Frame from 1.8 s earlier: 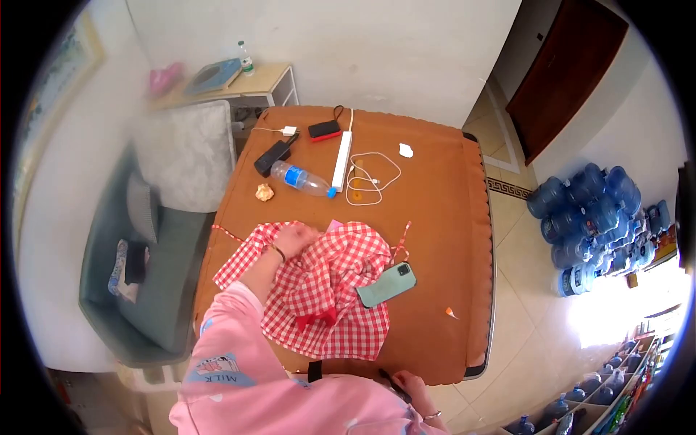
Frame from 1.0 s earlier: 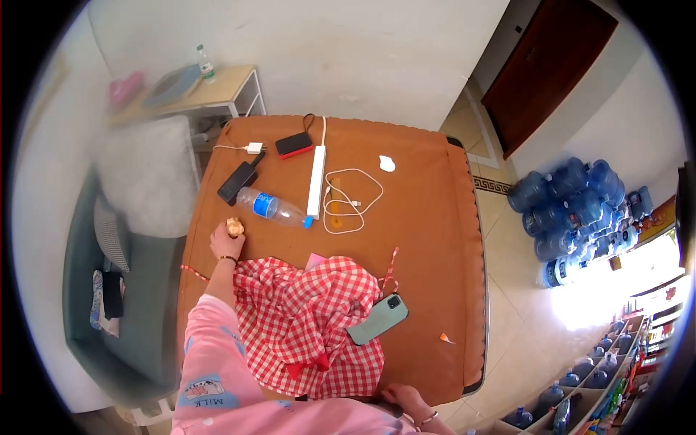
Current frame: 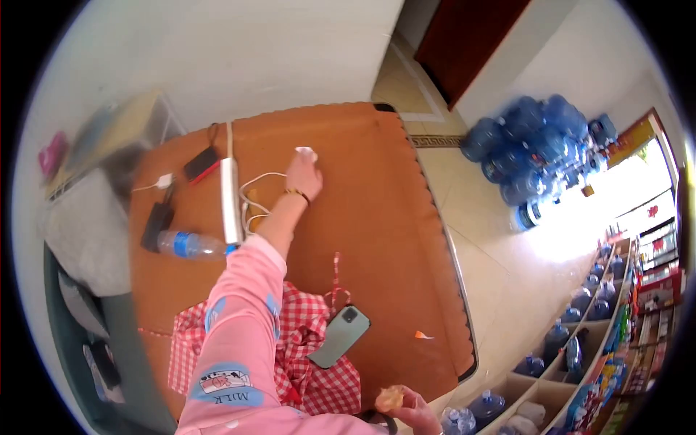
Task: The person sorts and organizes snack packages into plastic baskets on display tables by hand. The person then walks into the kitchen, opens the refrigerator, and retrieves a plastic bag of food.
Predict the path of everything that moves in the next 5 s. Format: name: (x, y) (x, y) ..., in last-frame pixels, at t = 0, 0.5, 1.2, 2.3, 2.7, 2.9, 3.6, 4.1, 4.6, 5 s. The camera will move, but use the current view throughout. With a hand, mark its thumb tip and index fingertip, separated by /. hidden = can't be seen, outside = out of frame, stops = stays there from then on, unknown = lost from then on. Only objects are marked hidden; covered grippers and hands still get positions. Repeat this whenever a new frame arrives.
small golden pastry: (389, 399) (416, 415) outside hidden hidden hidden hidden hidden hidden hidden
small white lump: (307, 154) hidden hidden outside hidden hidden hidden hidden hidden hidden
left hand: (318, 174)/(314, 156) (333, 190)/(329, 190) (421, 326)/(415, 324) outside unknown
right hand: (388, 402)/(385, 392) (414, 427)/(411, 406) outside unknown

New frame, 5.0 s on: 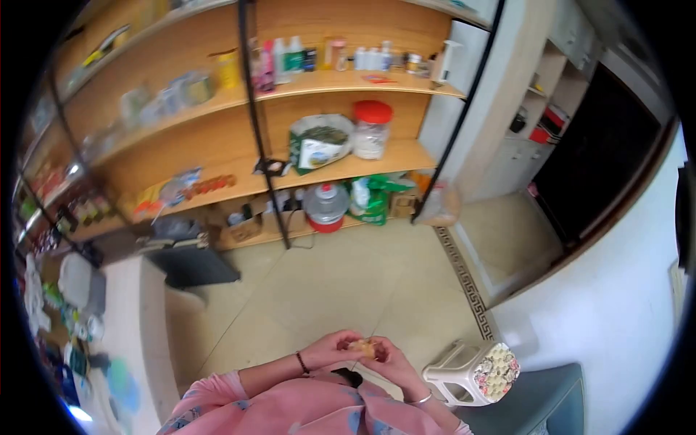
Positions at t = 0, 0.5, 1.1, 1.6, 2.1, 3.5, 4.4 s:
small golden pastry: (363, 348) (451, 259) (492, 212) (503, 185) (515, 170) (583, 196) (618, 250)
left hand: (359, 354)/(363, 341) (448, 256)/(450, 257) (491, 211)/(491, 211) (503, 182)/(502, 184) (515, 166)/(516, 170) (584, 192)/(583, 198) (618, 248)/(617, 252)
right hand: (364, 358)/(368, 340) (474, 263)/(470, 265) (572, 230)/(572, 232) (599, 235)/(604, 232) (595, 231)/(598, 231) (581, 212)/(580, 216) (610, 262)/(608, 266)

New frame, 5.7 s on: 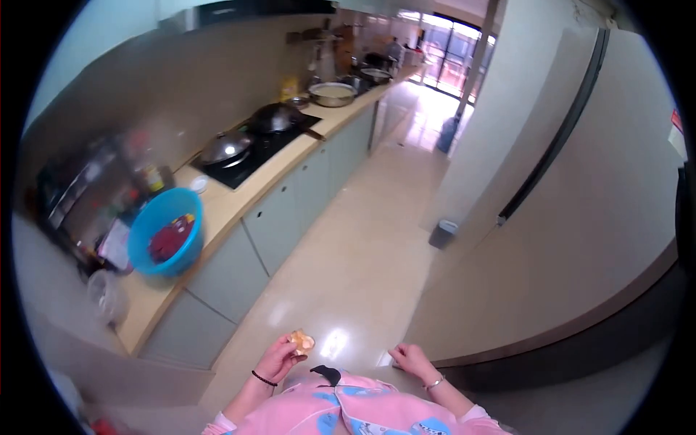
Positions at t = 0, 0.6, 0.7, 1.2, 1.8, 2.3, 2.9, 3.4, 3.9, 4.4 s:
small golden pastry: (301, 343) (341, 209) (354, 202) (401, 176) (424, 159) (438, 159) (444, 164) (452, 161) (445, 159) (441, 164)
refrigerator door: (598, 207) (598, 207) (598, 207) (574, 211) (590, 262) (566, 304) (504, 381) (489, 431) stops
clear plastic bag of food: hidden hidden hidden hidden hidden hidden (541, 213) (554, 243) (550, 248) (486, 191)
left hand: (294, 343)/(301, 334) (336, 205)/(343, 206) (348, 197)/(355, 199) (399, 172)/(404, 177) (424, 155)/(429, 161) (437, 155)/(442, 160) (444, 161)/(448, 168) (454, 158)/(452, 164) (448, 156)/(443, 160) (441, 159)/(443, 166)
right hand: (388, 352)/(395, 357) (416, 262)/(420, 270) (426, 256)/(430, 262) (504, 228)/(508, 232) (498, 227)/(503, 234) (464, 205)/(465, 209) (433, 194)/(430, 202) (552, 253)/(553, 273) (554, 272)/(553, 275) (484, 226)/(485, 228)

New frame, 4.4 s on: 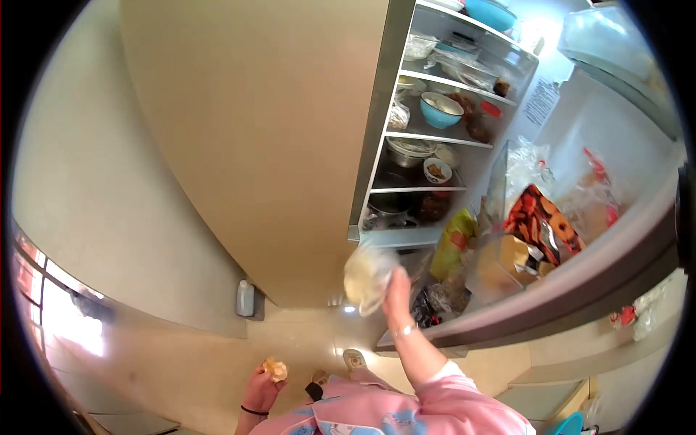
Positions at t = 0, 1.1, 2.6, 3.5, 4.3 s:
small golden pastry: (275, 370) outside hidden hidden hidden
clear plastic bag of food: (368, 277) (313, 389) (72, 384) hidden hidden
left hand: (267, 373)/(272, 362) outside unknown
right hand: (396, 267)/(390, 265) (326, 365)/(334, 366) (66, 369)/(68, 370) unknown

